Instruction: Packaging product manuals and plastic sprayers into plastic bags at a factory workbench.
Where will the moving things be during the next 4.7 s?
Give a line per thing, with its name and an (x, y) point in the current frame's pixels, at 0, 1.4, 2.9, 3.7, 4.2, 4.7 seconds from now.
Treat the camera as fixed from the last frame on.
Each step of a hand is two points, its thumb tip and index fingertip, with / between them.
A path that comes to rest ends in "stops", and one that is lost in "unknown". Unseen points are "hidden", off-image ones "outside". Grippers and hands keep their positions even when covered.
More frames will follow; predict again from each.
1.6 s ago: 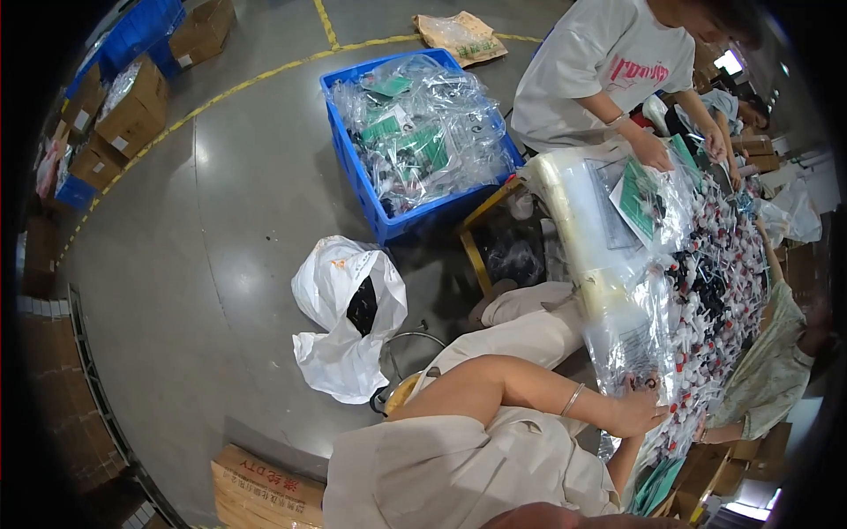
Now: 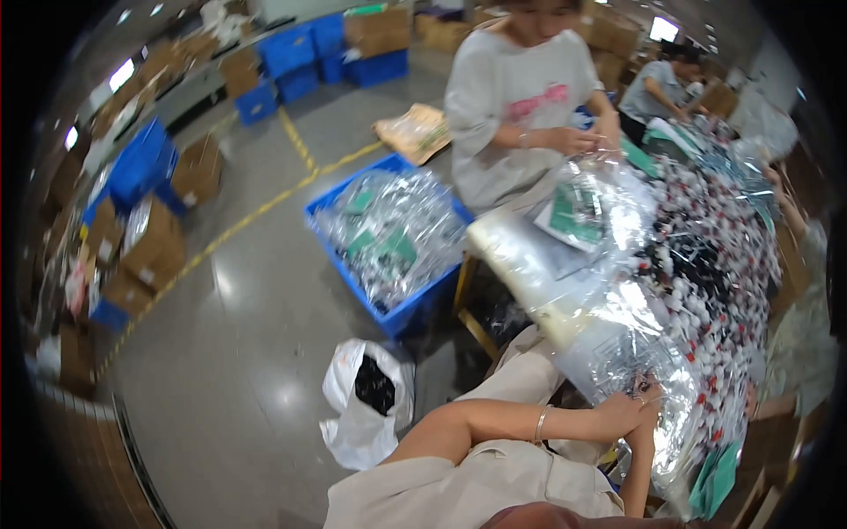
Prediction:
clear plastic bag: (635, 373) (647, 369) (628, 375) (615, 388) stops
green product manual: hidden (746, 474) (724, 480) (663, 382) (653, 381) (652, 379)
left hand: (631, 423)/(657, 402) (633, 378)/(661, 367) (632, 364)/(652, 360) (648, 363)/(643, 368) stops
right hand: (623, 403)/(642, 377) (667, 433)/(674, 420) (710, 471)/(713, 471) (656, 417)/(656, 407) (737, 462)/(738, 464) (721, 467)/(724, 469)

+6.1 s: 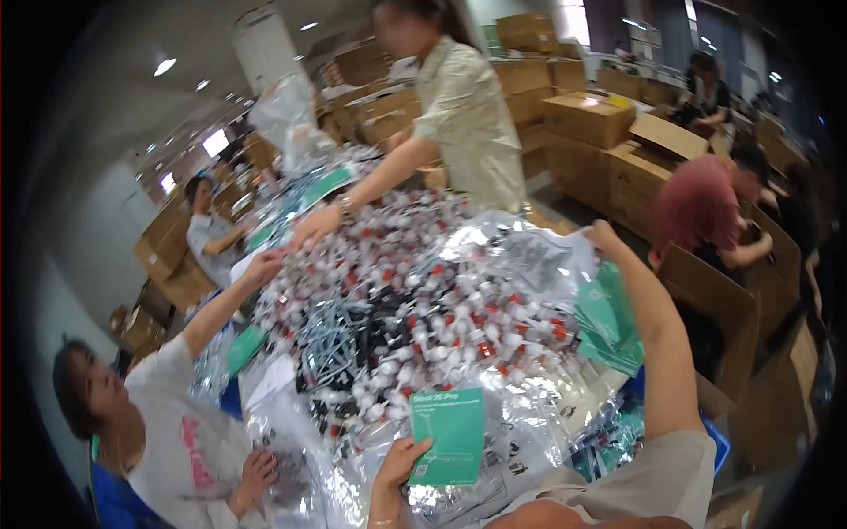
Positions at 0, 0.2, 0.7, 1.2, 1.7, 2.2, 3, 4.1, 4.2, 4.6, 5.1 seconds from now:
green product manual: (446, 436) (452, 439) (454, 438) (456, 437) (458, 438) (456, 438) (459, 440) (458, 441) (458, 444) (426, 424) (448, 421)
white instruction sheet: (556, 262) (557, 259) (556, 254) (554, 257) (554, 265) (552, 262) (555, 267) (578, 247) (587, 239) (536, 314) (492, 409)
left hand: (425, 444)/(433, 444) (434, 443)/(443, 446) (444, 436)/(453, 439) (448, 435)/(458, 436) (449, 436)/(460, 436) (451, 438)/(461, 439) (443, 443)/(452, 444) (445, 440)/(454, 440) (444, 440)/(454, 440) (416, 427)/(428, 423) (426, 420)/(437, 419)
right hand: (581, 236)/(584, 234) (580, 245)/(582, 244) (578, 243)/(580, 242) (577, 241)/(579, 246) (581, 257)/(584, 263) (583, 250)/(586, 248) (586, 245)/(581, 249) (595, 218)/(596, 221) (606, 209)/(609, 211) (572, 252)/(580, 261) (501, 382)/(498, 388)

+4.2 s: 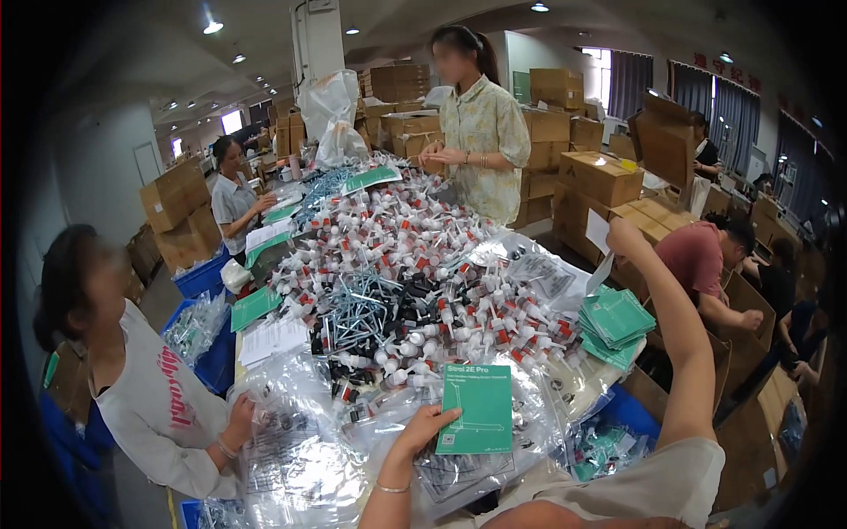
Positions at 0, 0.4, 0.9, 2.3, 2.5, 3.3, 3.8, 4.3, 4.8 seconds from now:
clear plastic bag: (457, 460) (457, 460) (457, 460) (448, 442) (454, 441) (464, 442) (433, 444) (433, 445) (426, 448)
green product manual: (475, 410) (447, 386) (466, 383) (549, 436) (521, 425) (435, 457) (396, 470) stops
white instruction sheet: (600, 251) (568, 286) (503, 387) (590, 436) (563, 430) (445, 460) (396, 439) stops
small white bottles with red labels: hidden hidden hidden hidden hidden hidden hidden (461, 342) (518, 413)
left hand: (457, 411)/(463, 415) (434, 394)/(444, 393) (446, 387)/(454, 390) (501, 446)/(513, 400) (518, 450)/(528, 403) (537, 453)/(535, 404) (462, 445)/(452, 412) (465, 443)/(458, 412) (453, 439)/(447, 402)
right hand: (614, 237)/(615, 239) (592, 253)/(596, 262) (517, 360)/(512, 367) (584, 410)/(574, 407) (565, 408)/(557, 408) (486, 441)/(476, 438) (468, 375)/(457, 366) (470, 351)/(460, 339) (507, 408)/(504, 406)

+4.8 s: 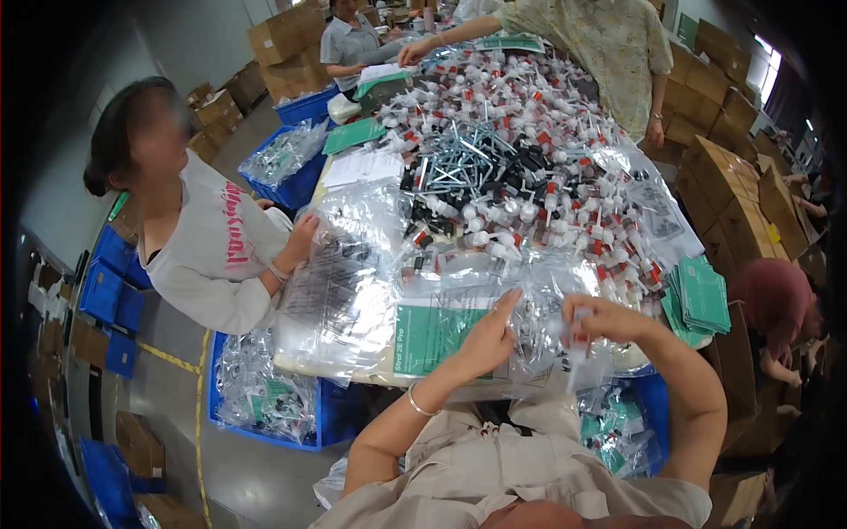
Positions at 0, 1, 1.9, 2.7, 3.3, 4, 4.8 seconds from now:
small white bottles with red labels: (578, 337) (460, 318) stops
black plastic parts: hidden hidden (526, 184) (428, 232) (422, 255) (528, 302) (441, 330)
left hand: (506, 330)/(519, 290) (535, 348)/(562, 303) (504, 339)/(517, 300) (509, 338)/(518, 300) (509, 337)/(518, 302) (504, 320)/(510, 282) (507, 338)/(507, 296)
right hand: (573, 326)/(570, 322) (511, 327)/(494, 306) (531, 202)/(531, 191) (432, 245)/(433, 238) (425, 266)/(425, 263) (523, 294)/(516, 302) (447, 256)/(450, 254)

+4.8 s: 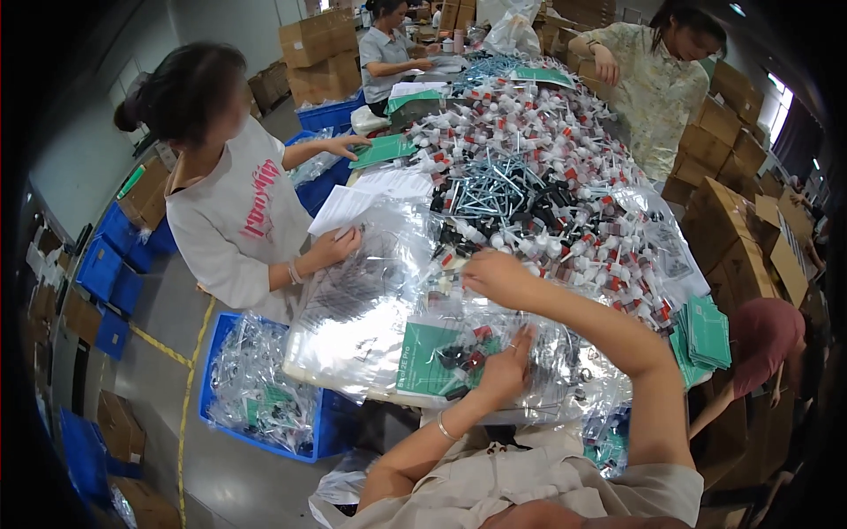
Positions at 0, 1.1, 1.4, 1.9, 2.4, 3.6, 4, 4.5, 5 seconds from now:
clear plastic bag: (492, 360) (488, 357) (484, 351) (495, 353) (522, 339) (621, 474) stops
green product manual: (443, 361) (443, 361) (443, 361) (443, 361) (521, 337) (621, 470) stops
metal hex wrench: hidden (518, 188) (580, 271) (510, 326) hidden hidden hidden hidden hidden
clear plastic bag: hidden hidden hidden hidden hidden (586, 388) (533, 367) (540, 354) (547, 362)
left hand: (520, 365)/(525, 325) (519, 362)/(530, 327) (517, 348)/(525, 315) (548, 348)/(572, 300) (534, 276)/(561, 213) (594, 363)/(604, 350) (576, 401)/(572, 373) (563, 377)/(563, 375) (561, 396)/(565, 372)
right hand: (471, 282)/(473, 280) (523, 191)/(530, 193) (562, 239)/(567, 249) (505, 335)/(498, 333) (619, 379)/(621, 358) outside (622, 484)/(623, 483) (600, 390)/(593, 387) (560, 381)/(558, 389)

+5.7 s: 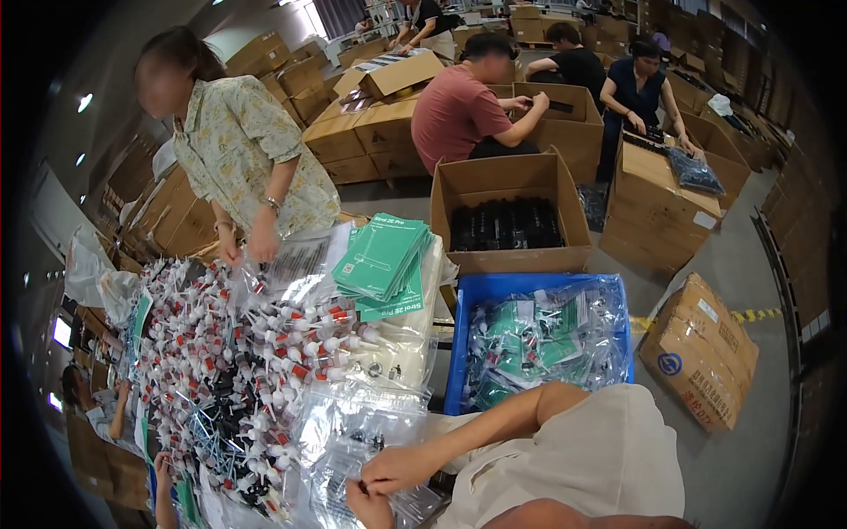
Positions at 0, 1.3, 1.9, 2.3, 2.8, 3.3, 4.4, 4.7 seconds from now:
clear plastic bag: (360, 456) (368, 461) (372, 451) (381, 455) (368, 455) stops
green product manual: (381, 255) (381, 255) (377, 258) (369, 267) (375, 481) (385, 463) stops
left hand: (362, 478)/(367, 480) (345, 509)/(331, 481) (359, 497)/(344, 472) (361, 495)/(354, 475) (357, 474)/(367, 468) (364, 469)/(369, 464) (364, 477)/(365, 473) (364, 479)/(369, 476)
right hand: (373, 488)/(380, 483) (385, 420)/(372, 414) (399, 288)/(388, 277) (376, 267)/(374, 262) (419, 470)/(414, 473) (332, 279)/(322, 277) (362, 215)/(363, 212) (361, 221)/(366, 218)

